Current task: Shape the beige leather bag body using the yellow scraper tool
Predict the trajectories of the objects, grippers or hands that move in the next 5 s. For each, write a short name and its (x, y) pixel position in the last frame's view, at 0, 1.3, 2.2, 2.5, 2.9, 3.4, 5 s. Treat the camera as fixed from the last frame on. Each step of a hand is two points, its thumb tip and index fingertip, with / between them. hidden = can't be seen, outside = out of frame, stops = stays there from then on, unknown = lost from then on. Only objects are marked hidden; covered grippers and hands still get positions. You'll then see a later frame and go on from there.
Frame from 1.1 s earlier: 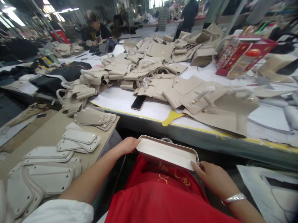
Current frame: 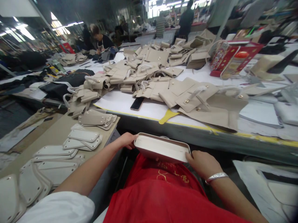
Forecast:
beige leather bag body: (162, 150) (163, 148) (163, 147) (157, 145) (156, 145) (156, 145) hidden
left hand: (137, 135)/(136, 142) (139, 139)/(137, 143) (149, 141)/(149, 138) (179, 166)/(183, 154) stops
right hand: (186, 151)/(191, 160) (191, 156)/(189, 159) (190, 151)/(191, 158) (187, 151)/(190, 157) (188, 147)/(187, 156) (183, 147)/(189, 156) unknown

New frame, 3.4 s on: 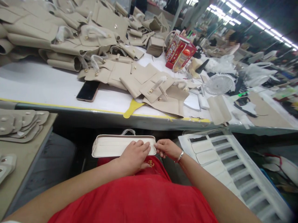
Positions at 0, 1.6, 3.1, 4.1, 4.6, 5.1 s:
beige leather bag body: (124, 147) hidden (133, 150) (127, 147) stops

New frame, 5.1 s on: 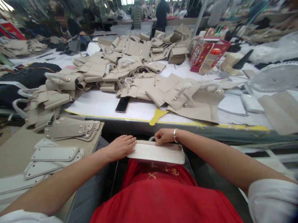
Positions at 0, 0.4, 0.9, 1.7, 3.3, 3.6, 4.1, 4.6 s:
beige leather bag body: (156, 153) (157, 158) (158, 156) (156, 153) (153, 150) (150, 150) (149, 151) (153, 151)
left hand: (134, 149)/(137, 143) (154, 165)/(155, 156) (164, 167)/(165, 166) (164, 161)/(162, 163) (148, 154)/(146, 156) (139, 153)/(137, 155) (127, 152)/(126, 153) (127, 152)/(126, 154)
right hand: (155, 145)/(158, 142) (178, 164)/(177, 156) (180, 168)/(178, 169) (177, 162)/(185, 160) (156, 156)/(150, 163) (149, 155)/(143, 162) (138, 153)/(133, 162) (130, 152)/(121, 162)

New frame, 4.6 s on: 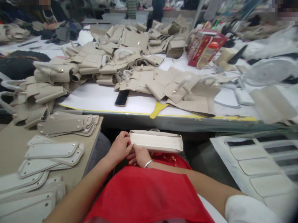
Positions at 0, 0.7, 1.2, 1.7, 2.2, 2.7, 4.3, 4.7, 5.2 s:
beige leather bag body: (156, 142) (160, 145) (168, 142) (168, 142) (161, 145) (162, 145) (161, 146) (159, 146) (159, 146)
yellow scraper tool: (158, 109) (158, 109) (162, 107) (170, 119) (201, 150) (184, 143) (185, 128) (195, 160) (192, 162)
left hand: (129, 145)/(129, 147) (170, 154)/(171, 136) (161, 119)/(159, 109) (179, 132)/(176, 125) (190, 146)/(179, 143) (179, 133)/(176, 132) (173, 154)/(169, 134) (180, 156)/(179, 136) (177, 154)/(184, 135)
right hand: (132, 145)/(124, 155) (197, 138)/(192, 144) (184, 125)/(181, 131) unknown

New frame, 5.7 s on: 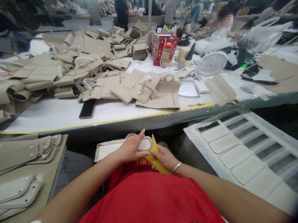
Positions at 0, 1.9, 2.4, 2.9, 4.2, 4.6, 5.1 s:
beige leather bag body: (123, 150) (122, 151) (122, 152) (119, 155) (130, 148) (129, 148) (126, 151)
yellow scraper tool: (157, 160) hidden (163, 133) (129, 144) (100, 141) (110, 141) (115, 143)
left hand: (149, 153)/(147, 130) (150, 156)/(148, 139) (150, 156)/(147, 140) (95, 144)/(97, 135) (92, 148)/(100, 148) (97, 143)/(101, 141) (95, 146)/(103, 143)

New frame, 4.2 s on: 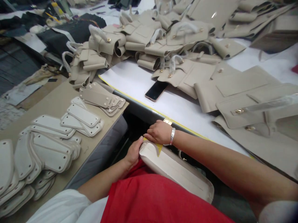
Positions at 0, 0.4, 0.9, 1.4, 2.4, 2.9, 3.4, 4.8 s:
beige leather bag body: (176, 172) (179, 175) (171, 174) (176, 174) (177, 172) (171, 169) (176, 173) (171, 178)
yellow scraper tool: (157, 145) (166, 154) (187, 185) (151, 200) (139, 173) (136, 174) hidden (192, 130)
left hand: (142, 139)/(147, 142) (152, 142)/(153, 139) (148, 142)/(153, 141) (141, 137)/(153, 140) (143, 135)/(154, 139) (158, 148)/(157, 144) (154, 135)/(157, 137) (149, 166)/(155, 148)
right hand: (143, 137)/(151, 137) (151, 142)/(157, 144) (184, 172)/(186, 174) (152, 189)/(152, 189) (143, 165)/(141, 167) (140, 164)/(136, 167) unknown

